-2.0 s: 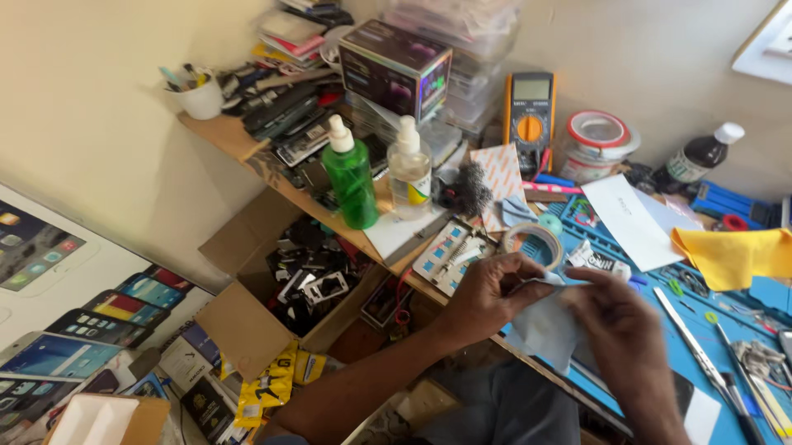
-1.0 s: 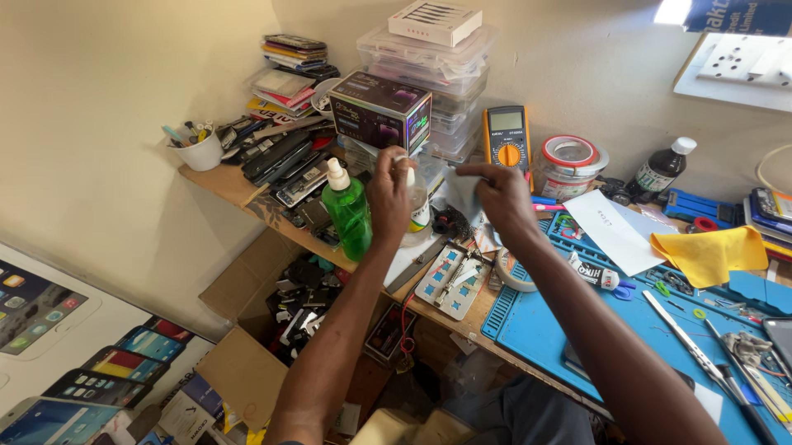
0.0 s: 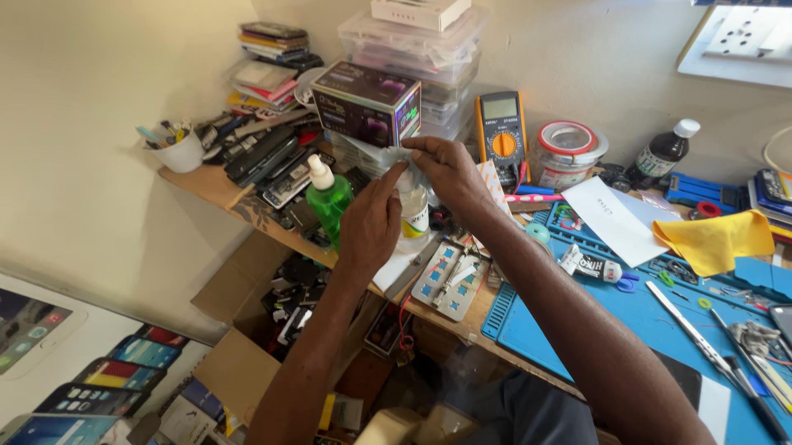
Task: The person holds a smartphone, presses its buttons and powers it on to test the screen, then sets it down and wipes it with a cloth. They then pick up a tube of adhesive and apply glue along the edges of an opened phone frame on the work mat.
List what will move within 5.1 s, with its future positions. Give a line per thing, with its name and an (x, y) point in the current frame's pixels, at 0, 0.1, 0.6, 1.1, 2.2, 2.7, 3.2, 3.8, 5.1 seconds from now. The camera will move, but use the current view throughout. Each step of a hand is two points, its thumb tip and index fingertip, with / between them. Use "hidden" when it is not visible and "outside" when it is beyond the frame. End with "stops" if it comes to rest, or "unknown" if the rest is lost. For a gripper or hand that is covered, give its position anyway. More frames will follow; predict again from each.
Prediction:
light blue cleaning cloth: (386, 158) (386, 160) (391, 161) (527, 216) (645, 382) (589, 355) (590, 337) (686, 410) (594, 373)
left hand: (394, 193)/(399, 162) (394, 191)/(398, 162) (397, 194)/(398, 161) (401, 146)/(392, 136) (543, 378)/(567, 305) (542, 369)/(566, 297) (539, 369)/(556, 289) (541, 375)/(557, 299) (546, 381)/(566, 306)
right hand: (412, 154)/(402, 146) (412, 154)/(400, 147) (411, 152)/(398, 149) (564, 206)/(555, 202) (556, 426)/(605, 361) (528, 406)/(571, 341) (526, 390)/(573, 334) (600, 442)/(663, 400) (521, 423)/(574, 373)

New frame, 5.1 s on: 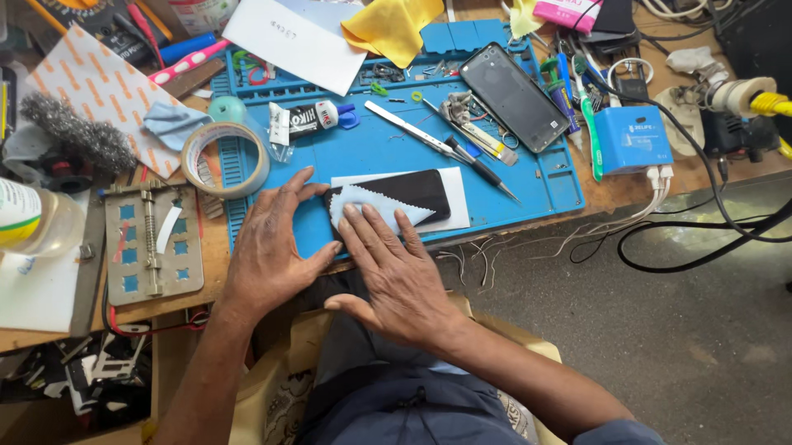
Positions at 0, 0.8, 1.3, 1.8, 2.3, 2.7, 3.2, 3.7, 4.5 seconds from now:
light blue cleaning cloth: (371, 209) (379, 190) (357, 188) (356, 174) (425, 193) (423, 185) (355, 210) (431, 173) (445, 167)
left hand: (338, 247)/(308, 163) (337, 240)/(305, 158) (322, 241)/(297, 155) (319, 236)/(282, 147) (313, 239)/(290, 154) (310, 236)/(287, 152) (304, 236)/(287, 157) (329, 248)/(290, 159) (336, 246)/(295, 160)
right hand: (340, 302)/(356, 221) (341, 273)/(358, 197) (312, 278)/(328, 195) (312, 254)/(329, 178) (381, 272)/(408, 194) (378, 262)/(403, 187) (312, 305)/(327, 207) (374, 237)/(405, 161) (401, 231)/(429, 169)

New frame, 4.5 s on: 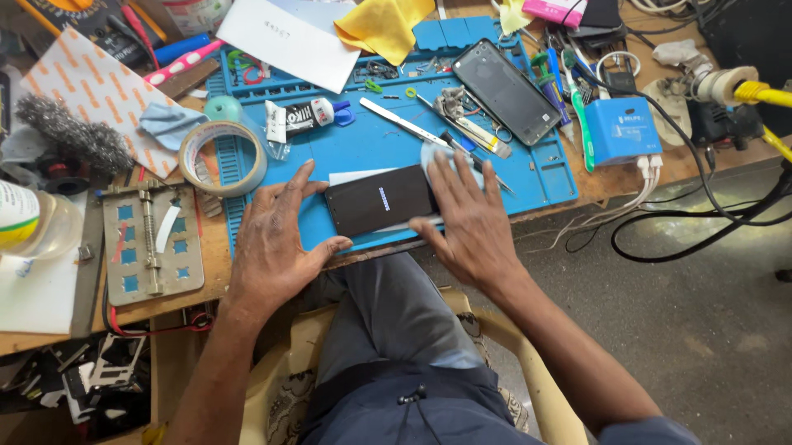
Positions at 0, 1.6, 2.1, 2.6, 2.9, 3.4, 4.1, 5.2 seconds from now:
light blue cleaning cloth: (453, 163) (367, 188) (335, 193) (345, 188) (425, 191) (354, 192) (351, 182) (446, 181)
right hand: (412, 228)/(437, 166) (337, 247)/(335, 191) (310, 232)/(302, 195) (325, 239)/(312, 198) (372, 269)/(384, 210) (317, 274)/(324, 203) (313, 255)/(320, 187) (459, 184)/(444, 150)

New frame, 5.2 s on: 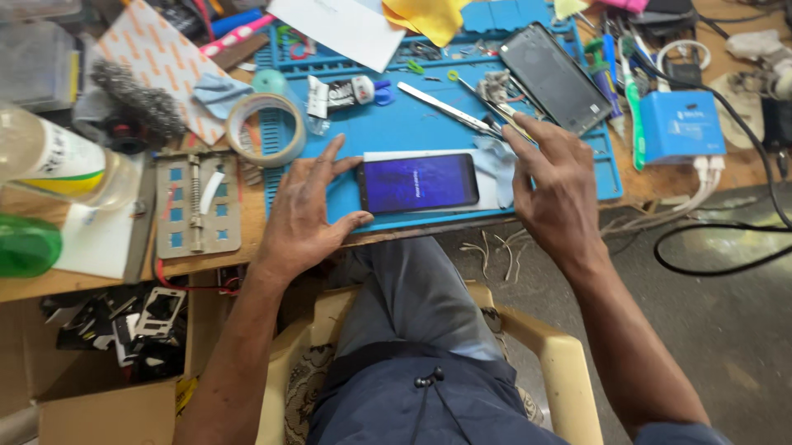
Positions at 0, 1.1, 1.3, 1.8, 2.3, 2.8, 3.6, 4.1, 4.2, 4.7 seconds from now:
black Samsung smartphone: (420, 182) (415, 121) (419, 123) (432, 131) (437, 134) (439, 134) (387, 129) (392, 135) (392, 134) (397, 112)
left hand: (372, 221)/(337, 129) (389, 146)/(375, 20) (393, 149)/(384, 26) (408, 159)/(414, 34) (412, 169)/(424, 40) (419, 172)/(438, 40) (364, 161)/(344, 47) (359, 164)/(344, 62) (361, 162)/(347, 60) (345, 102)/(362, 31)
right hand: (510, 172)/(499, 133) (409, 187)/(446, 102) (405, 190)/(442, 104) (404, 189)/(441, 103) (401, 191)/(439, 103) (400, 192)/(430, 109) (405, 186)/(429, 108) (398, 190)/(424, 106) (398, 191)/(425, 107) (402, 177)/(443, 92)

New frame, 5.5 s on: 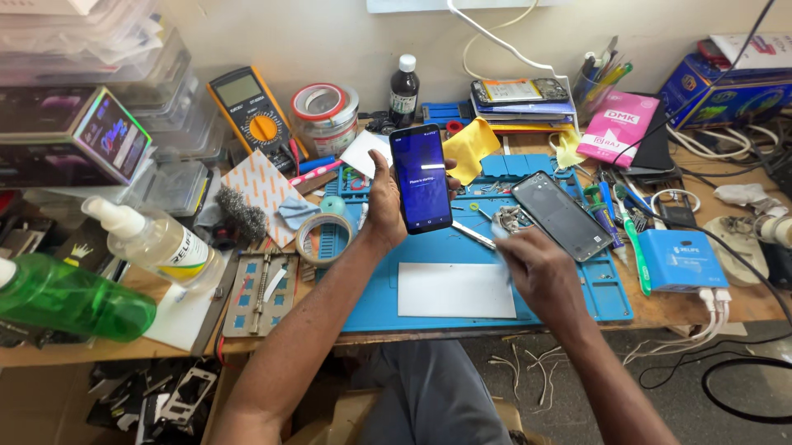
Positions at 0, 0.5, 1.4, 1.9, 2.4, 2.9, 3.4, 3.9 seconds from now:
light blue cleaning cloth: (502, 241) (445, 197) stops
black Samsung smartphone: (421, 178) (422, 194) (418, 193) (415, 193) (413, 190) (412, 192) (407, 188) (406, 186)
left hand: (367, 150)/(439, 147) (372, 163)/(441, 166) (369, 164)/(435, 167) (365, 166)/(432, 169) (361, 165)/(429, 168) (360, 166)/(429, 168) (356, 162)/(424, 161) (363, 160)/(421, 159)
right hand: (501, 255)/(496, 240) (473, 138)/(462, 130) (469, 159)/(446, 153) (466, 160)/(443, 154) (463, 159)/(441, 153) (460, 162)/(440, 155) (451, 170)/(434, 166) (447, 175)/(431, 165)

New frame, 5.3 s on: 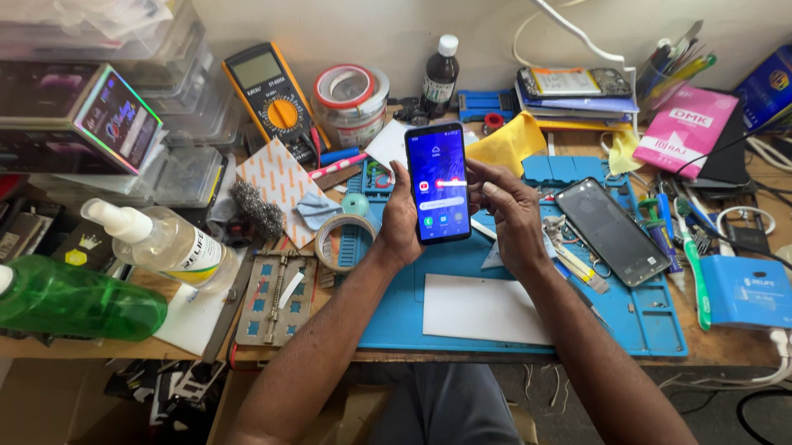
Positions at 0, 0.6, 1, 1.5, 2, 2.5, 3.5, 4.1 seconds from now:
right hand: (488, 187)/(469, 162) (483, 190)/(465, 166) (481, 190)/(464, 166) (480, 190)/(465, 167) (477, 192)/(464, 169) (473, 193)/(463, 169) (474, 197)/(476, 156) (470, 203)/(472, 160)

